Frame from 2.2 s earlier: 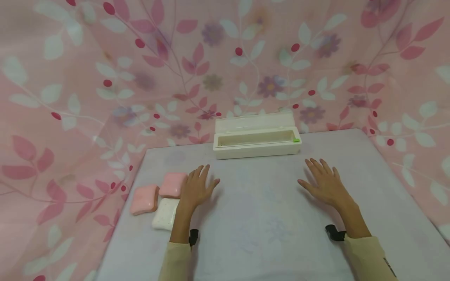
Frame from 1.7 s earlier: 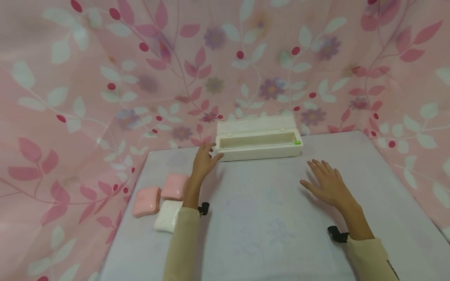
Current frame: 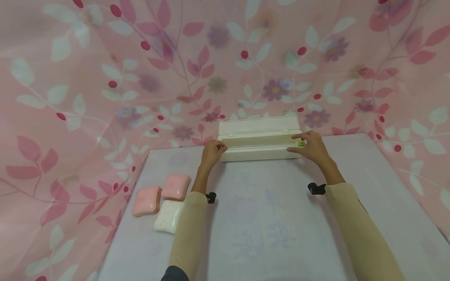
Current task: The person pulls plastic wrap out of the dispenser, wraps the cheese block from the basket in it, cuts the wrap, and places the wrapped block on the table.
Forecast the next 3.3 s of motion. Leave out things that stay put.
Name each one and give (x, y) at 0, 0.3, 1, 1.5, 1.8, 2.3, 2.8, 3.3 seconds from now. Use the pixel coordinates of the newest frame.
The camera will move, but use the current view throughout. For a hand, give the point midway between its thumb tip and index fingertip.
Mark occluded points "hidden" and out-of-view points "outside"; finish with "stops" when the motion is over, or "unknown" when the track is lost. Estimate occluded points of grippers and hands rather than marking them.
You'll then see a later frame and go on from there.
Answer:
clear plastic wrap sheet: (261, 145) (260, 145) (260, 145) (260, 143) (260, 142) (260, 140) (261, 134) (261, 127)
left hand: (225, 147) (225, 148) (225, 148) (224, 144) (223, 141) (221, 136) (219, 126) (212, 114)
right hand: (290, 144) (290, 145) (291, 144) (291, 140) (291, 135) (294, 127) (301, 116) (309, 101)

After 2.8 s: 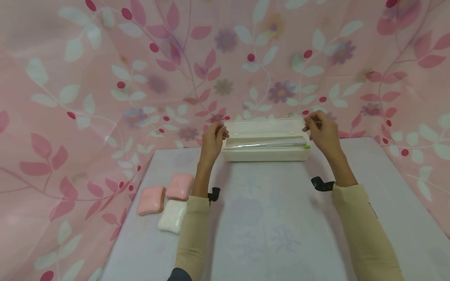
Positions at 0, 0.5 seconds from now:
left hand: (224, 127) (218, 116)
right hand: (306, 119) (315, 104)

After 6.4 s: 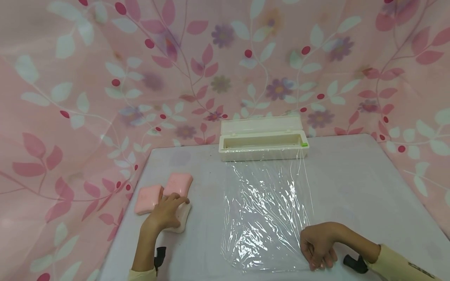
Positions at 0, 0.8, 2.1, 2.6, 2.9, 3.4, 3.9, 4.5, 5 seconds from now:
white cheese block: (177, 216) (238, 203) (269, 211) (266, 208) stops
clear plastic wrap sheet: (266, 209) (267, 210) (271, 211) (269, 211) (269, 211) (269, 210) (267, 197) stops
left hand: (180, 214) (241, 199) (275, 209) (242, 246) (229, 264) (227, 254) (227, 217) (229, 195) (231, 202)
right hand: (314, 269) (315, 270) (315, 270) (315, 270) (314, 270) (316, 268) (319, 227) (305, 196) (299, 195)

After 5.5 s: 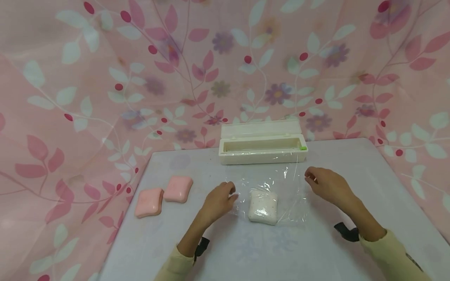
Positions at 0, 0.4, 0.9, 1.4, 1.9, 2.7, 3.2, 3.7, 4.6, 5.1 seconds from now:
white cheese block: (263, 206) (263, 206) (264, 206) (265, 183) (265, 174) (264, 171) stops
clear plastic wrap sheet: (266, 197) (265, 195) (265, 192) (265, 178) (265, 171) (266, 170) (266, 171) (266, 171) (263, 169) (263, 169)
green cutter slider: (303, 148) (303, 148) (303, 148) (303, 148) (303, 148) (303, 148) (303, 148) (303, 148) (303, 148) (260, 151)
left hand: (235, 197) (250, 217) (251, 214) (253, 185) (253, 168) (250, 165) (250, 167) (250, 167) (305, 147) (295, 149)

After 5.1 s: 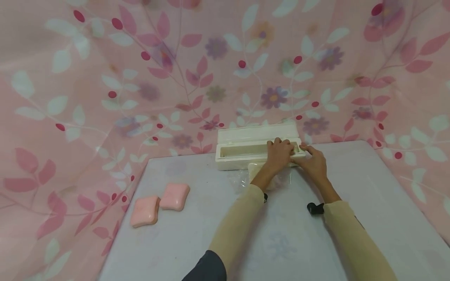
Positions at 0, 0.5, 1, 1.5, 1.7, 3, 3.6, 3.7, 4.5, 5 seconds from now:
white cheese block: (258, 173) (258, 173) (258, 173) (258, 173) (258, 173) (262, 184) (262, 183) (262, 183) (263, 186) (266, 200)
clear plastic wrap sheet: (255, 174) (255, 174) (255, 174) (255, 174) (255, 174) (262, 185) (261, 184) (261, 184) (263, 187) (266, 205)
green cutter slider: (257, 155) (216, 158) hidden hidden hidden (218, 158) stops
left hand: (292, 153) (215, 158) (226, 159) (228, 161) (229, 162) (237, 192) (238, 186) (238, 186) (248, 184) (258, 182)
right hand: (295, 153) (294, 153) (293, 154) (292, 156) (292, 157) (287, 185) (280, 187) (281, 186) (281, 190) (275, 220)

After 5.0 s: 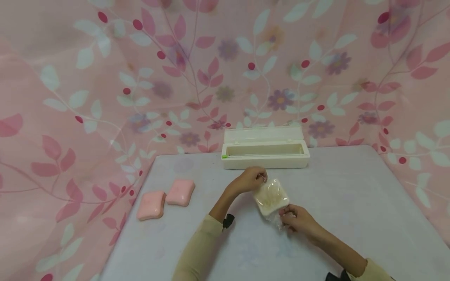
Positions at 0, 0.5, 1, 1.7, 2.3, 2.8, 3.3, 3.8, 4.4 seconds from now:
white cheese block: (271, 197) (271, 213) (270, 213) (270, 212) (270, 211) (269, 211) (269, 214) stops
clear plastic wrap sheet: (271, 201) (270, 217) (270, 217) (270, 214) (270, 212) (269, 211) (269, 216) stops
left hand: (263, 181) (270, 195) (265, 193) (266, 246) (263, 239) (265, 229) (261, 217) (263, 216) (265, 228)
right hand: (279, 217) (270, 234) (279, 245) (277, 249) (275, 244) (272, 230) (271, 219) (270, 219) (270, 230)

